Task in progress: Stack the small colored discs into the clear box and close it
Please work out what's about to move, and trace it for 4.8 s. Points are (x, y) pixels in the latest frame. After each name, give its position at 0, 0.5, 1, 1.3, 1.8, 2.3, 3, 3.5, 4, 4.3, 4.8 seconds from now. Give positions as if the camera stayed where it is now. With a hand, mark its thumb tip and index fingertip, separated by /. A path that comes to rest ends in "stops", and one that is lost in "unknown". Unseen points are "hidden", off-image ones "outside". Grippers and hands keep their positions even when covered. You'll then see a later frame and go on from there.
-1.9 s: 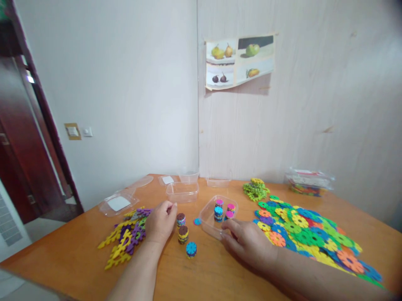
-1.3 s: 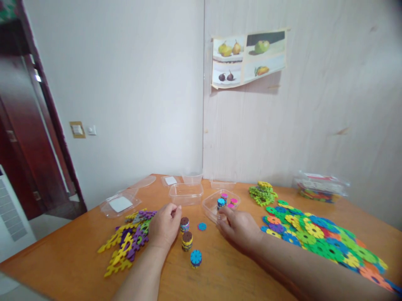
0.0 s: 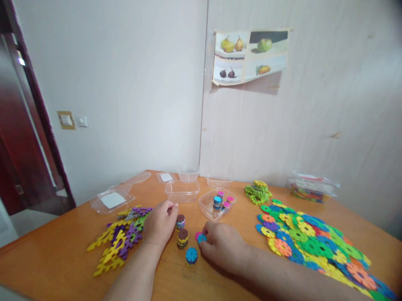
clear plastic box: (217, 205) (217, 205) (217, 205) (217, 205) (217, 205) (217, 205) (217, 205) (216, 204) (219, 209) (222, 217) (220, 222)
small blue disc: (202, 239) (225, 190) (220, 192) stops
small pink disc: (198, 236) (198, 236) (198, 236) (198, 236) (199, 236) (206, 224) (228, 201) (229, 228) stops
right hand: (206, 241)/(207, 239) (227, 194)/(228, 192) (223, 193)/(223, 189) (220, 195)/(219, 195) (201, 239)/(202, 234) (209, 223)/(214, 224) (226, 197)/(228, 197) (234, 204)/(231, 203) (233, 218)/(231, 217) (233, 230)/(231, 229) (212, 243)/(210, 241)

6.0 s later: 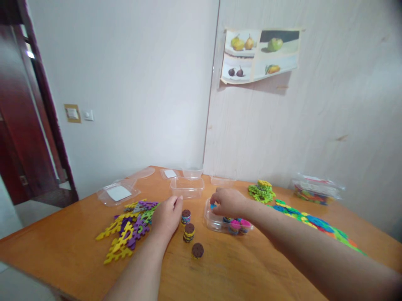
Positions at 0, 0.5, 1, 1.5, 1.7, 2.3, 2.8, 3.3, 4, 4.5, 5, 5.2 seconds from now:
small blue disc: (214, 207) (214, 218) (214, 218) (214, 218) (214, 218) (214, 218) (214, 218) hidden hidden hidden hidden hidden
small brown disc: (198, 249) (198, 249) (197, 247) (214, 206) (212, 211) (211, 213) (211, 213) hidden hidden hidden hidden hidden
small brown disc: hidden hidden hidden (198, 249) (198, 249) (198, 249) (214, 207) hidden hidden hidden hidden hidden
small brown disc: hidden hidden hidden hidden hidden hidden (198, 250) (198, 250) (198, 250) (197, 245) (212, 206) (212, 213)
right hand: (216, 211)/(213, 205) (213, 208)/(211, 210) (201, 254)/(201, 254) (216, 210)/(214, 206) (215, 214)/(214, 207) (197, 253)/(202, 248) (217, 209)/(214, 212) (223, 221)/(220, 222) (206, 229)/(201, 226) (203, 247)/(199, 245) (213, 209)/(213, 206) (216, 208)/(213, 202)

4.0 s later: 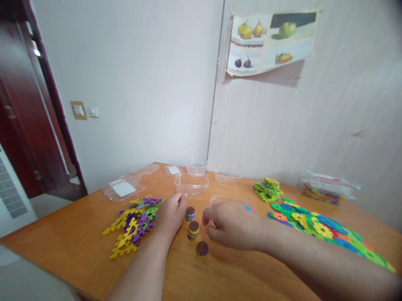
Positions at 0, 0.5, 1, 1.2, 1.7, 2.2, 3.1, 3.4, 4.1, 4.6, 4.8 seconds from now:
small brown disc: (202, 247) (202, 243) (217, 203) (216, 210) (216, 210) hidden hidden hidden hidden hidden hidden
small brown disc: hidden hidden (203, 248) (203, 248) (203, 248) (205, 227) (215, 210) (215, 210) hidden hidden hidden
small dark blue disc: hidden hidden hidden hidden hidden (203, 248) (203, 248) (203, 247) (215, 211) stops
right hand: (211, 227)/(206, 224) (207, 246)/(204, 243) (218, 206)/(218, 204) (220, 206)/(217, 200) (213, 236)/(209, 234) (211, 230)/(207, 228) (214, 233)/(211, 233) (208, 255)/(208, 254) (221, 207)/(217, 198) (206, 250)/(206, 244) (207, 252)/(209, 251)

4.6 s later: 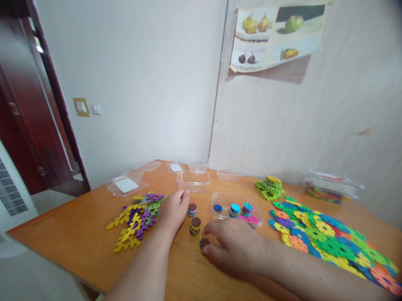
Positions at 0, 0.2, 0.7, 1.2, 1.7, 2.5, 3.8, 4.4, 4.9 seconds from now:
small brown disc: (204, 243) (204, 243) (215, 204) (218, 202) (217, 205) hidden hidden hidden hidden
small pale blue disc: hidden hidden (204, 243) (204, 243) (204, 243) (218, 199) hidden hidden hidden
small black disc: hidden hidden hidden hidden hidden (204, 245) (218, 200) (217, 206) (217, 206)
right hand: (209, 245)/(208, 239) (210, 247)/(210, 246) (217, 210)/(217, 210) (220, 201)/(221, 199) (215, 234)/(213, 235) (220, 202)/(222, 197) (222, 207)/(219, 201) (215, 235)/(210, 233) (213, 241)/(209, 236)

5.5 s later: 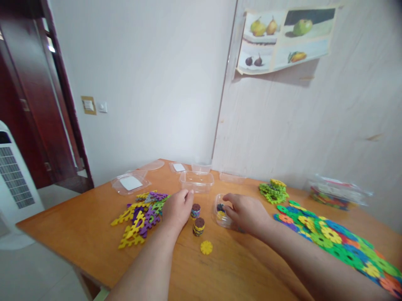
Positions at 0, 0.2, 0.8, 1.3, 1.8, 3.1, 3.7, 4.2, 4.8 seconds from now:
small yellow disc: (220, 214) (220, 220) (220, 220) (220, 220) (220, 220) (219, 206) (220, 207) (220, 207) hidden
small yellow disc: (206, 247) (206, 247) (206, 247) (206, 247) (206, 247) (206, 247) (206, 247) (206, 247) (222, 204)
right hand: (227, 207)/(225, 201) (230, 210)/(226, 209) (229, 219)/(221, 217) (228, 219)/(221, 219) (228, 218)/(221, 218) (224, 208)/(224, 208) (226, 215)/(223, 218) (211, 255)/(210, 248) (227, 206)/(225, 200)

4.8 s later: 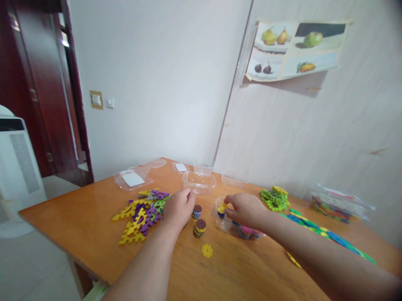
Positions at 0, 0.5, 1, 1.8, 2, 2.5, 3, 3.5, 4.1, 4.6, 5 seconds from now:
small yellow disc: (207, 250) (207, 250) (207, 250) (205, 257) (209, 240) (221, 206) stops
left hand: (195, 192)/(191, 203) (194, 192)/(190, 203) (194, 192)/(191, 203) (194, 192)/(189, 203) (194, 192)/(189, 203) (194, 192)/(189, 203) (195, 192)/(190, 203) (195, 192)/(189, 204) (192, 192)/(185, 203) (188, 193)/(182, 204) (200, 198)/(194, 203)
right hand: (228, 209)/(226, 203) (224, 211)/(225, 206) (222, 221)/(221, 224) (214, 261)/(212, 255) (218, 241)/(215, 239) (229, 206)/(225, 205) (229, 202)/(225, 200) (230, 204)/(227, 204) (252, 274)/(254, 280) (248, 275)/(251, 279) (248, 271)/(250, 276)

